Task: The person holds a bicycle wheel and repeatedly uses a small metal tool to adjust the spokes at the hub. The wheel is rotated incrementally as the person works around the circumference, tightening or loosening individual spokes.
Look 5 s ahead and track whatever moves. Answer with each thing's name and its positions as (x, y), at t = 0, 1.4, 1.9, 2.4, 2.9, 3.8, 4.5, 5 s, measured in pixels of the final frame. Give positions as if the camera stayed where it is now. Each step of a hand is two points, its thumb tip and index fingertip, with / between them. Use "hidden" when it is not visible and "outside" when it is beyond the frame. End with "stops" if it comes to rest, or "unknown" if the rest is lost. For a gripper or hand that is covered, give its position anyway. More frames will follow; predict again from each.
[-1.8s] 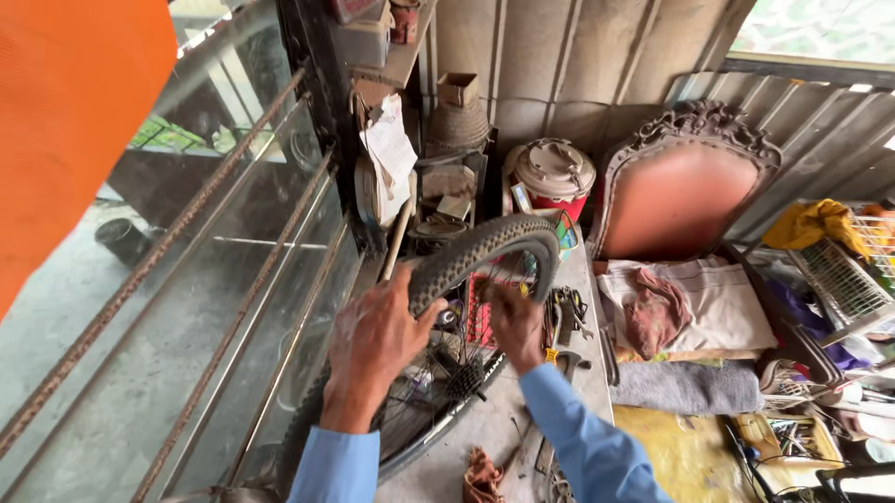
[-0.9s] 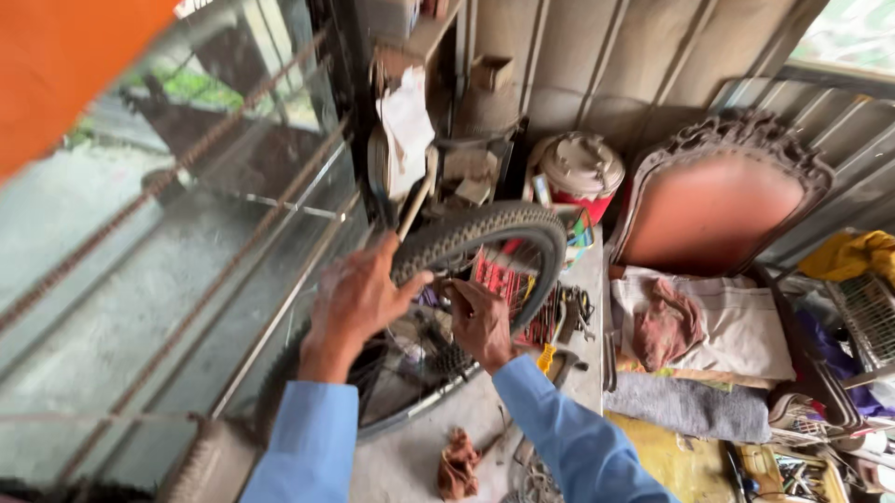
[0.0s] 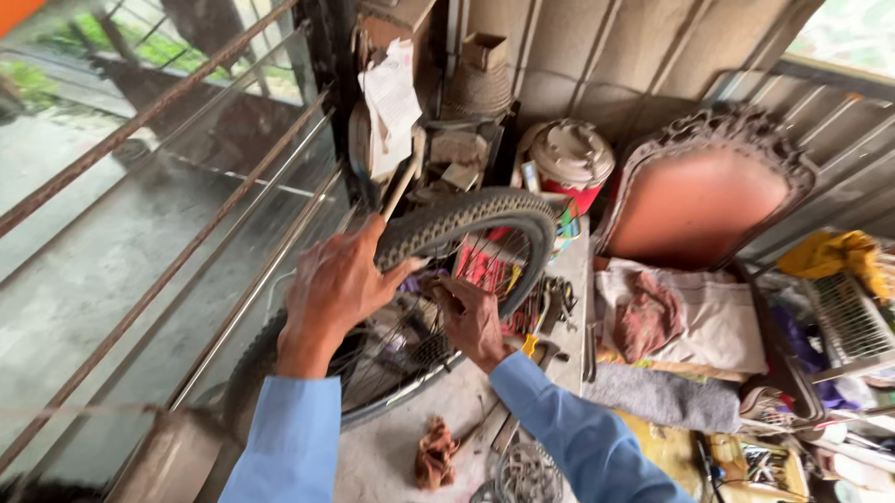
black bicycle wheel with knobby tire: (399, 321) (393, 332) (394, 327) (392, 332) (444, 336) (413, 354) (425, 365) (439, 337)
small dark metal tool: (432, 286) (449, 300) (476, 266) (503, 297) (508, 301) (524, 276) (532, 290) (536, 263)
left hand: (414, 264)/(377, 227) (409, 284)/(376, 257) (410, 284)/(378, 255) (406, 294)/(369, 273) (437, 301)/(398, 262) (415, 340)/(380, 305) (418, 368)/(379, 322) (372, 376)/(336, 342)
right hand: (439, 292)/(439, 280) (463, 310)/(461, 300) (480, 278)/(481, 270) (507, 302)/(508, 295) (511, 299)/(510, 294) (529, 273)/(521, 270) (535, 282)/(528, 281) (538, 258)/(529, 259)

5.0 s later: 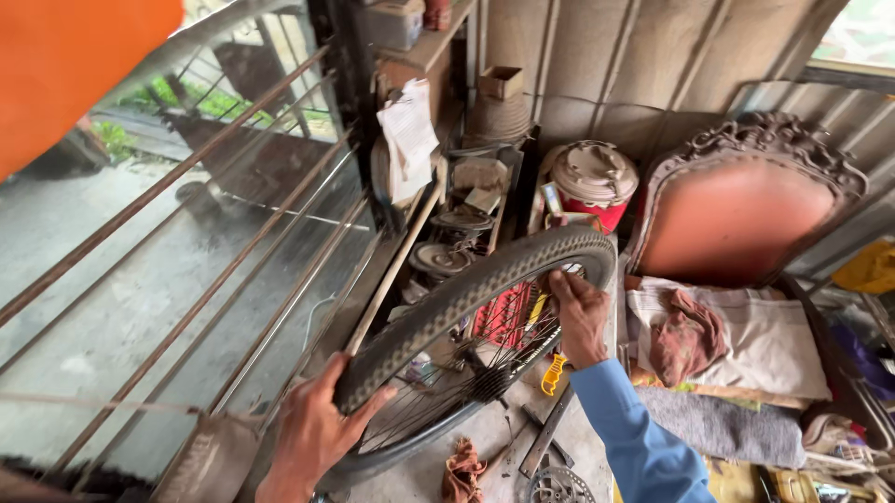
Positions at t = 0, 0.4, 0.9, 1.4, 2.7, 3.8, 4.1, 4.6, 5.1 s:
black bicycle wheel with knobby tire: (454, 352) (438, 355) (429, 343) stops
small dark metal tool: (551, 279) (505, 277) (487, 301) (494, 287) (467, 321) (478, 306) (487, 284) (488, 273) (494, 269)
left hand: (387, 386)/(356, 355) (487, 280)/(453, 237) (471, 262)/(440, 242) (483, 261)/(450, 232) (476, 256)/(445, 224) (473, 254)/(443, 232) (470, 258)/(439, 234) (474, 256)/(442, 230) (477, 256)/(447, 225)
right hand: (553, 274)/(544, 275) (512, 275)/(512, 271) (488, 296)/(484, 304) (500, 287)/(500, 295) (480, 315)/(477, 318) (482, 301)/(481, 315) (488, 287)/(486, 307) (497, 276)/(495, 287) (502, 269)/(498, 282)

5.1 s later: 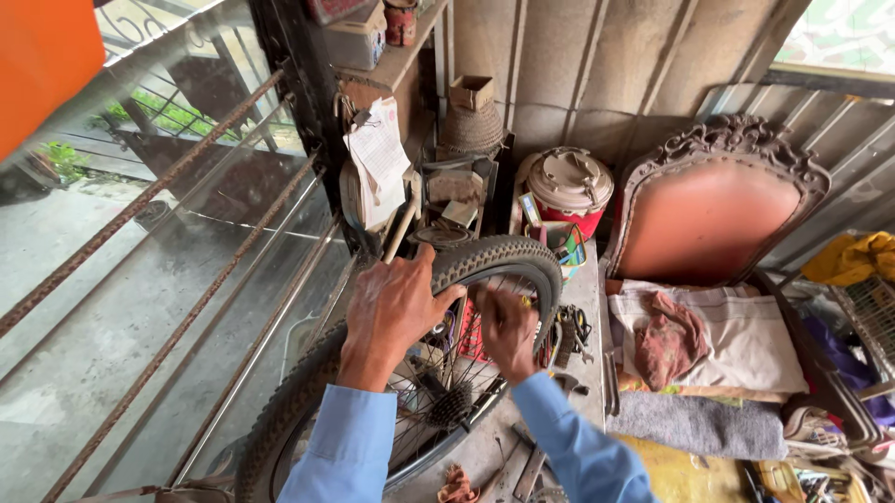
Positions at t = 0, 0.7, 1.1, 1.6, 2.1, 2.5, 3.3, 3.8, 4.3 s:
small dark metal tool: (477, 293) (464, 318) (445, 342) (448, 338) (451, 338) (460, 316) (452, 335) (448, 343) (446, 349)
right hand: (485, 293)/(482, 306) (469, 323)/(470, 323) (449, 340)/(447, 340) (451, 337)/(447, 338) (457, 336)/(454, 334) (459, 326)/(459, 326) (458, 334)/(456, 331) (457, 344)/(454, 345) (451, 351)/(450, 349)

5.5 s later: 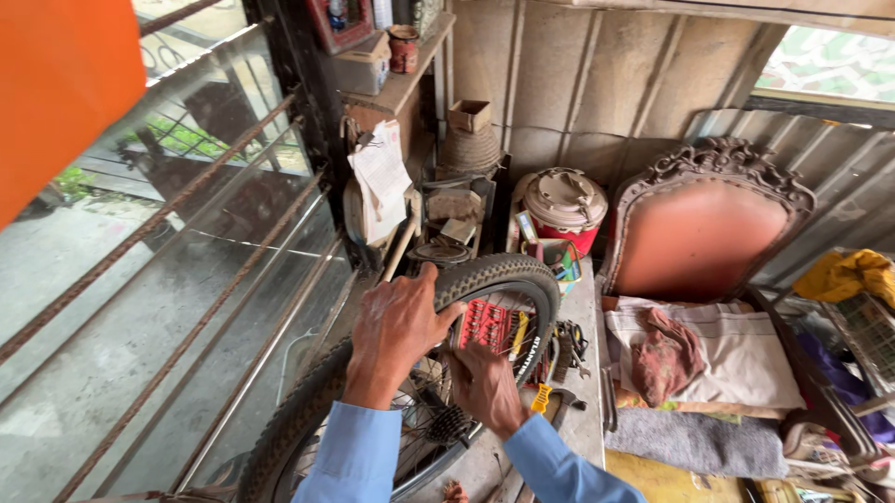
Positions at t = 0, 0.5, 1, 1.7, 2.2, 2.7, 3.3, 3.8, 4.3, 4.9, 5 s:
small dark metal tool: (446, 355) (449, 369) (444, 360) (448, 334) (460, 370) (521, 312) (517, 308) (481, 368) (477, 362) (477, 361) (495, 331)
right hand: (454, 357)/(453, 354) (453, 369)/(452, 367) (453, 359)/(450, 357) (451, 344)/(450, 344) (469, 379)/(463, 373) (527, 313)/(527, 319) (521, 307)/(518, 313) (486, 359)/(487, 358) (486, 354)/(485, 348) (483, 357)/(485, 352) (496, 338)/(496, 334)

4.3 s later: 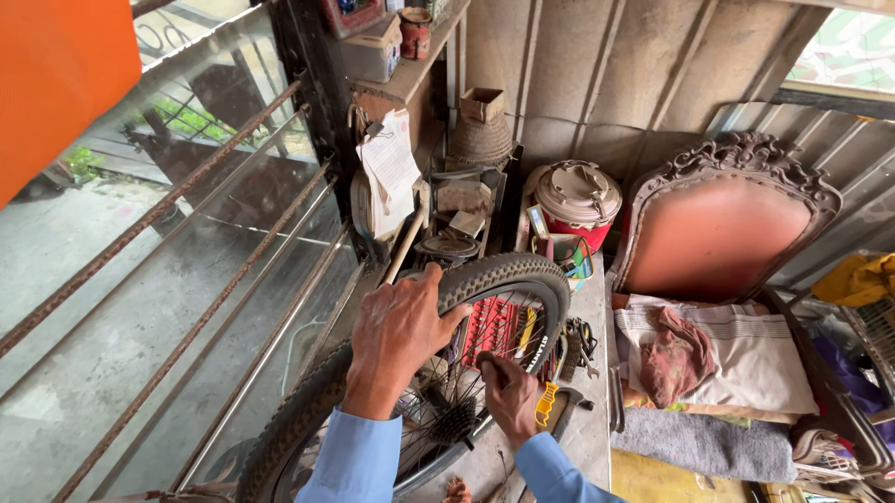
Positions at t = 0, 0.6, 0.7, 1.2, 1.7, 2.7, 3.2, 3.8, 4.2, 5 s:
small dark metal tool: (484, 361) (484, 359) (503, 329) (497, 368) (543, 325) (508, 323) (500, 316) (458, 375) (476, 349) (473, 352)
right hand: (493, 353)/(492, 347) (490, 356)/(493, 351) (505, 337)/(504, 332) (503, 369)/(501, 363) (546, 320)/(541, 325) (517, 328)/(514, 333) (505, 320)/(499, 319) (468, 368)/(464, 371) (478, 346)/(477, 351) (477, 352)/(473, 355)

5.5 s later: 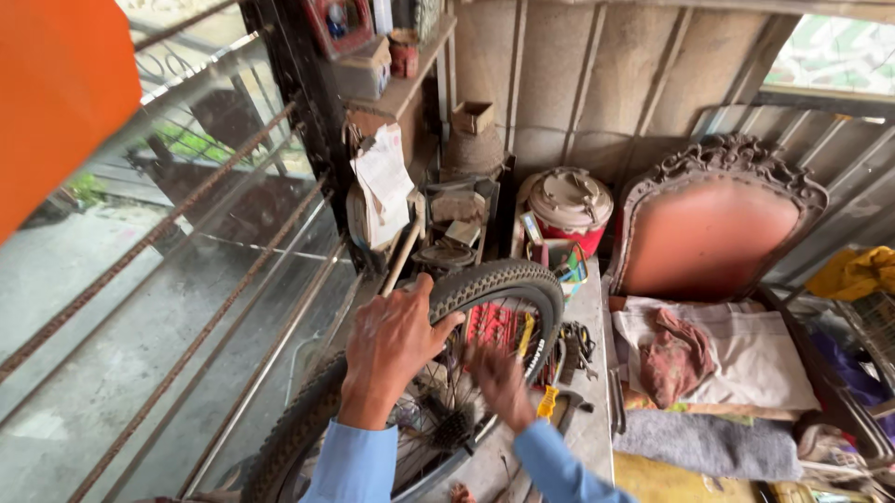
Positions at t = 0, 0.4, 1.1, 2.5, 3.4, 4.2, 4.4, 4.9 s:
small dark metal tool: (467, 352) (453, 375) (478, 328) (464, 363) (454, 376) (478, 364) (466, 385) (461, 372)
right hand: (474, 351)/(472, 362) (466, 372)/(461, 378) (488, 339)/(484, 351) (466, 360)/(471, 372) (464, 374)/(466, 381) (486, 372)/(483, 371) (478, 394)/(473, 394) (471, 377)/(467, 378)

